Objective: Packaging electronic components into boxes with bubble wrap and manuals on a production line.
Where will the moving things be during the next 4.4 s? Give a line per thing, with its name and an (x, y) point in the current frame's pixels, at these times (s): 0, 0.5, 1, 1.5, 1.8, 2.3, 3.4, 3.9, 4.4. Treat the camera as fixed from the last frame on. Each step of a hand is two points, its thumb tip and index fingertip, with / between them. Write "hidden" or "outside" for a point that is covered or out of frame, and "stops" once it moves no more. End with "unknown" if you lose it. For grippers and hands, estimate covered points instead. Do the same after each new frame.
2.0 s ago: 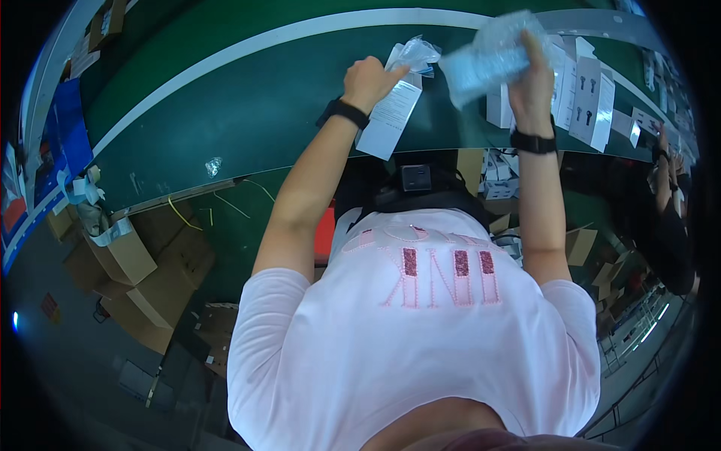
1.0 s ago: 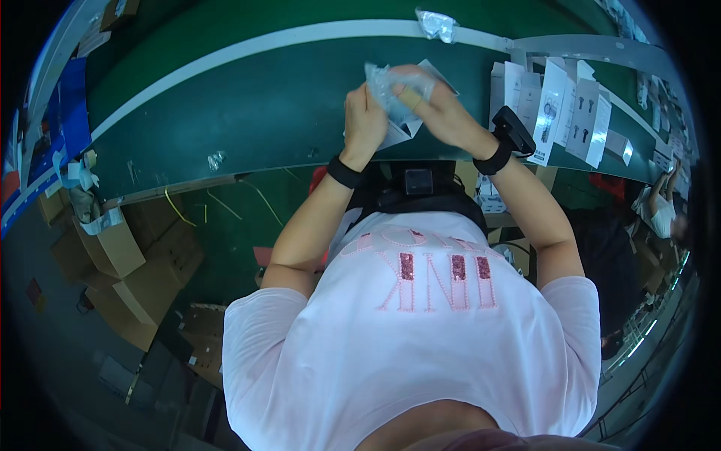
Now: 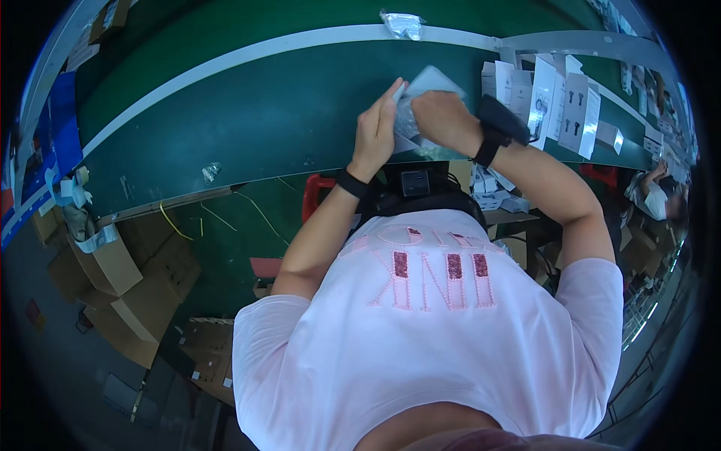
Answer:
white product box: (415, 118) (335, 140) (396, 162) (409, 207) (416, 196) (416, 184) (412, 193) (416, 210) (407, 191)
bubble-wrapped blue handheld fan: (408, 115) (320, 97) hidden hidden hidden hidden hidden hidden hidden
clear accessory bag with cable: (402, 25) (384, 22) (418, 118) (386, 173) (405, 177) (410, 143) (427, 167) hidden hidden
left hand: (381, 97)/(386, 84) (302, 102)/(316, 98) (365, 87)/(401, 91) (408, 189)/(419, 142) (413, 208)/(406, 111) (407, 192)/(397, 95) (414, 210)/(408, 104) (404, 234)/(403, 120) (405, 197)/(418, 137)
right hand: (415, 118)/(420, 113) (392, 31)/(386, 19) (474, 97)/(486, 85) (420, 190)/(436, 184) (449, 218)/(457, 190) (429, 154)/(434, 135) (443, 150)/(442, 136) (472, 209)/(449, 200) (445, 192)/(437, 140)

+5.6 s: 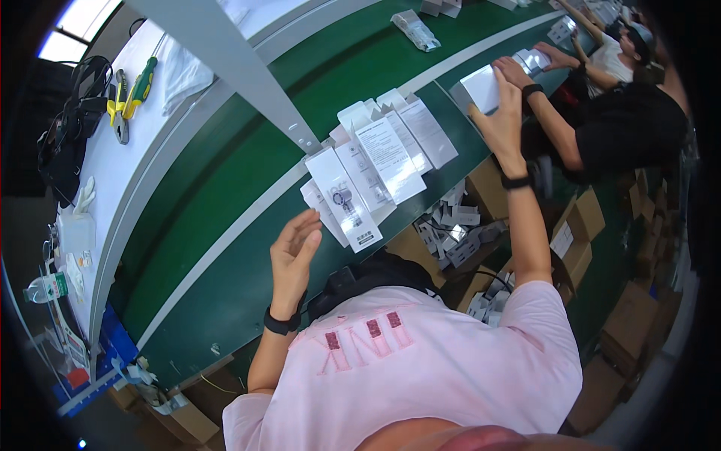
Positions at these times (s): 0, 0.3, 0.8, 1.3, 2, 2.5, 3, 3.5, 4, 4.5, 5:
white product box: (478, 90) (498, 108) (498, 108) (498, 108) (498, 108) (498, 108) (497, 114) (471, 109) (447, 97) stops
bubble-wrapped blue handheld fan: (416, 30) (416, 30) (401, 31) (414, 93) (310, 315) (323, 266) (259, 221) (211, 124) (194, 127) hidden hidden
white product box: hidden hidden hidden hidden hidden hidden (404, 8) (404, 8) (404, 8) (382, 32) (380, 43)
left hand: (318, 234)/(312, 211) (317, 264)/(311, 252) (317, 283)/(309, 274) (388, 146)/(372, 86) (330, 278)/(363, 217) (360, 272)/(353, 221) (246, 224)/(259, 219) (199, 123)/(201, 116) (207, 118)/(211, 118) (256, 317)/(256, 319) (270, 287)/(269, 285)
right hand: (475, 107)/(497, 75) (441, 78)/(463, 51) (405, 51)/(415, 35) (431, 100)/(414, 89) (371, 284)/(337, 293) (384, 197)/(382, 184) (488, 114)/(519, 104) (489, 126)/(500, 100) (389, 32)/(401, 4) (379, 53)/(370, 36) (376, 68)/(393, 46)

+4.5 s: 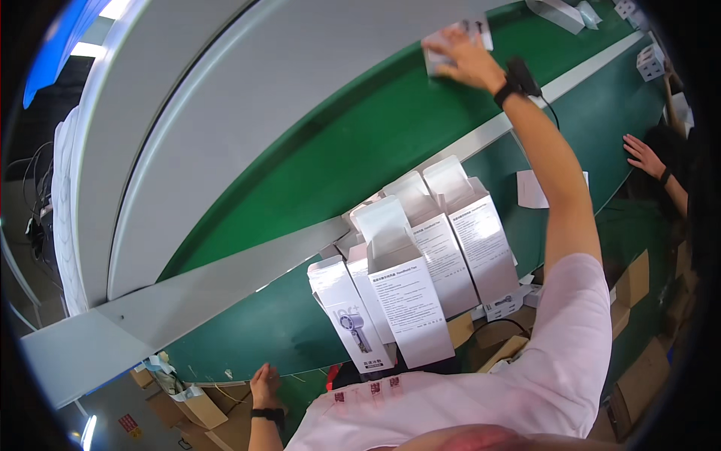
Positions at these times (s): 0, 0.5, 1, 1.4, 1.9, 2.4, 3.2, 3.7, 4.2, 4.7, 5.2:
white product box: (442, 53) (436, 81) (505, 207) (344, 390) (258, 387) (250, 382) (237, 372) (222, 378) (208, 391) (209, 395) (227, 381)
white product box: (478, 32) (478, 32) (478, 32) (478, 32) (483, 53) outside (313, 347) (288, 342) stops
clear accessory bag with cable: hidden hidden hidden hidden hidden hidden (260, 307) (260, 307) (263, 291) (280, 301) (280, 301)
left hand: (264, 367)/(267, 364) (275, 358)/(277, 350) (318, 418)/(307, 357) (337, 388)/(339, 331) (277, 390)/(226, 370) (240, 349)/(255, 340) (245, 338)/(256, 332) (218, 342)/(238, 340) (239, 386)/(225, 357) (234, 390)/(222, 359) (249, 369)/(238, 342)
right hand: (437, 71)/(425, 45) (432, 99)/(458, 64) (516, 218)/(535, 138) (502, 134)/(536, 79) (477, 62)/(488, 29) outside/(374, 418) (311, 321)/(313, 318) (283, 314)/(267, 296) (260, 281)/(257, 270) (256, 305)/(247, 294) (247, 348)/(249, 341)

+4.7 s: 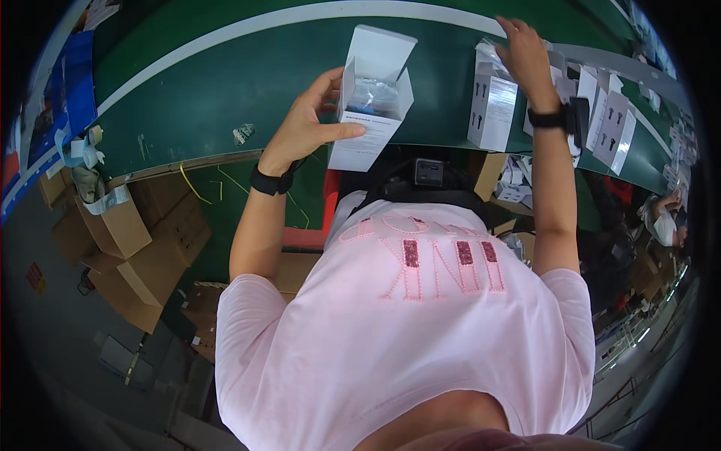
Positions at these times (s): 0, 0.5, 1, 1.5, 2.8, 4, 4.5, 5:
white product box: (370, 113) (371, 106) (373, 107) (376, 94) (333, 104) (424, 121) (424, 121) (338, 99)
clear accessory bag with cable: (374, 96) hidden hidden hidden (395, 42) stops
bubble-wrapped blue handheld fan: hidden (537, 27) (537, 27) (537, 27) (537, 27) (599, 154) (580, 153) (419, 8)
left hand: (363, 133)/(353, 71) (381, 108)/(362, 65) (381, 98)/(365, 62) (384, 85)/(369, 47) (329, 80)/(321, 72) (497, 224)/(531, 145) (499, 188)/(521, 122) (333, 54)/(324, 70)
right hand: (495, 38)/(493, 22) (385, 77)/(386, 71) (366, 84)/(373, 75) (374, 73)/(369, 70) (402, 34)/(409, 24) (578, 225)/(607, 230) (573, 180)/(643, 94) outside

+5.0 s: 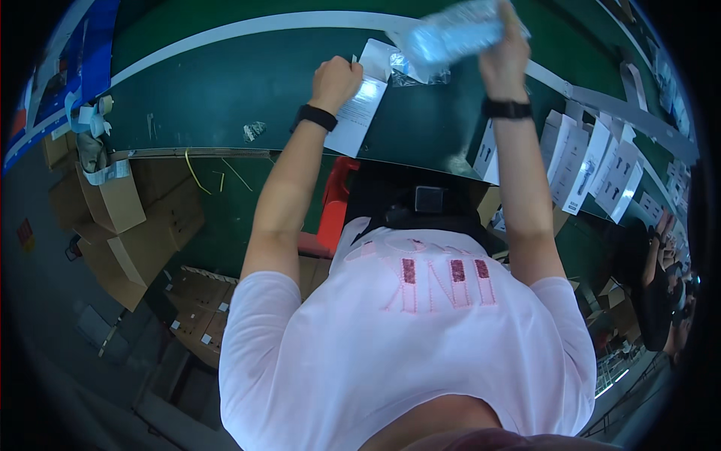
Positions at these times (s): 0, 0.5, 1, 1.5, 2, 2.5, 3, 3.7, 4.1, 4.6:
white product box: (356, 110) (362, 149) (319, 135) (391, 204) (432, 297) (455, 286) (535, 266) (670, 242) (647, 206) (681, 232)
clear accessory bag with cable: (418, 71) (421, 68) (423, 65) (435, 107) hidden hidden hidden hidden hidden hidden
bubble-wrapped blue handheld fan: (453, 34) (398, 66) (324, 106) hidden hidden hidden hidden hidden hidden hidden
white product box: hidden hidden hidden hidden hidden hidden hidden (621, 83) (577, 35) (558, 27)
left hand: (358, 64)/(345, 78) (344, 93)/(365, 113) (281, 117)/(310, 106) (373, 100)/(404, 96) (468, 170)/(468, 116) (470, 200)/(485, 154) (501, 194)/(511, 134) (601, 34)/(587, 14) (583, 26)/(552, 1) (549, 31)/(548, 2)
right hand: (501, 7)/(492, 2) (390, 7)/(384, 13) (429, 74)/(412, 48) (425, 84)/(424, 68) (500, 201)/(474, 168) (491, 159)/(472, 108) (536, 205)/(523, 170) (658, 235)/(667, 248) (634, 205)/(646, 216) (646, 127)/(663, 123)

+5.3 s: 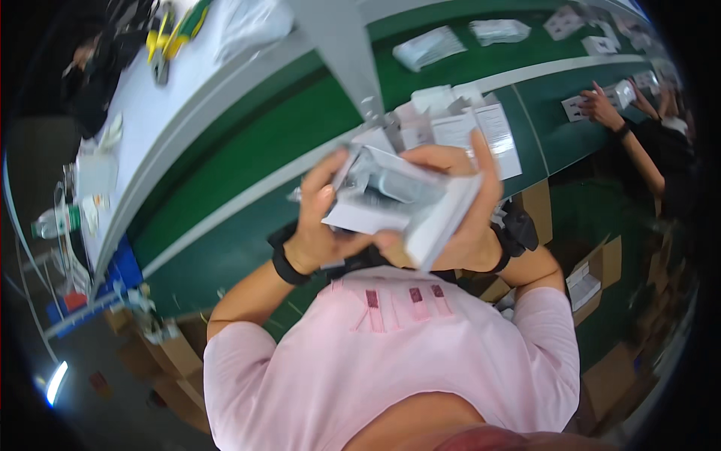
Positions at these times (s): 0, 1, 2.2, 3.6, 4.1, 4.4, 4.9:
white product box: (323, 227) (323, 227) (323, 227) (323, 227) (338, 233) (334, 249) (299, 272)
white product box: (397, 201) (551, 80) hidden hidden hidden hidden hidden
bubble-wrapped blue handheld fan: (428, 48) (397, 58) (300, 225) (284, 261) (352, 236) (355, 242) (335, 251)
left hand: (383, 224)/(332, 178) (353, 220)/(347, 201) (289, 298)/(279, 230) (285, 292)/(295, 252) (327, 198)/(321, 205) (323, 203)/(324, 200) (309, 229)/(314, 240)
right hand: (378, 241)/(484, 128) (418, 61)/(398, 30) (290, 275)/(260, 266) (293, 232)/(301, 205) (344, 215)/(342, 198) (335, 227)/(332, 205) (329, 240)/(328, 230)

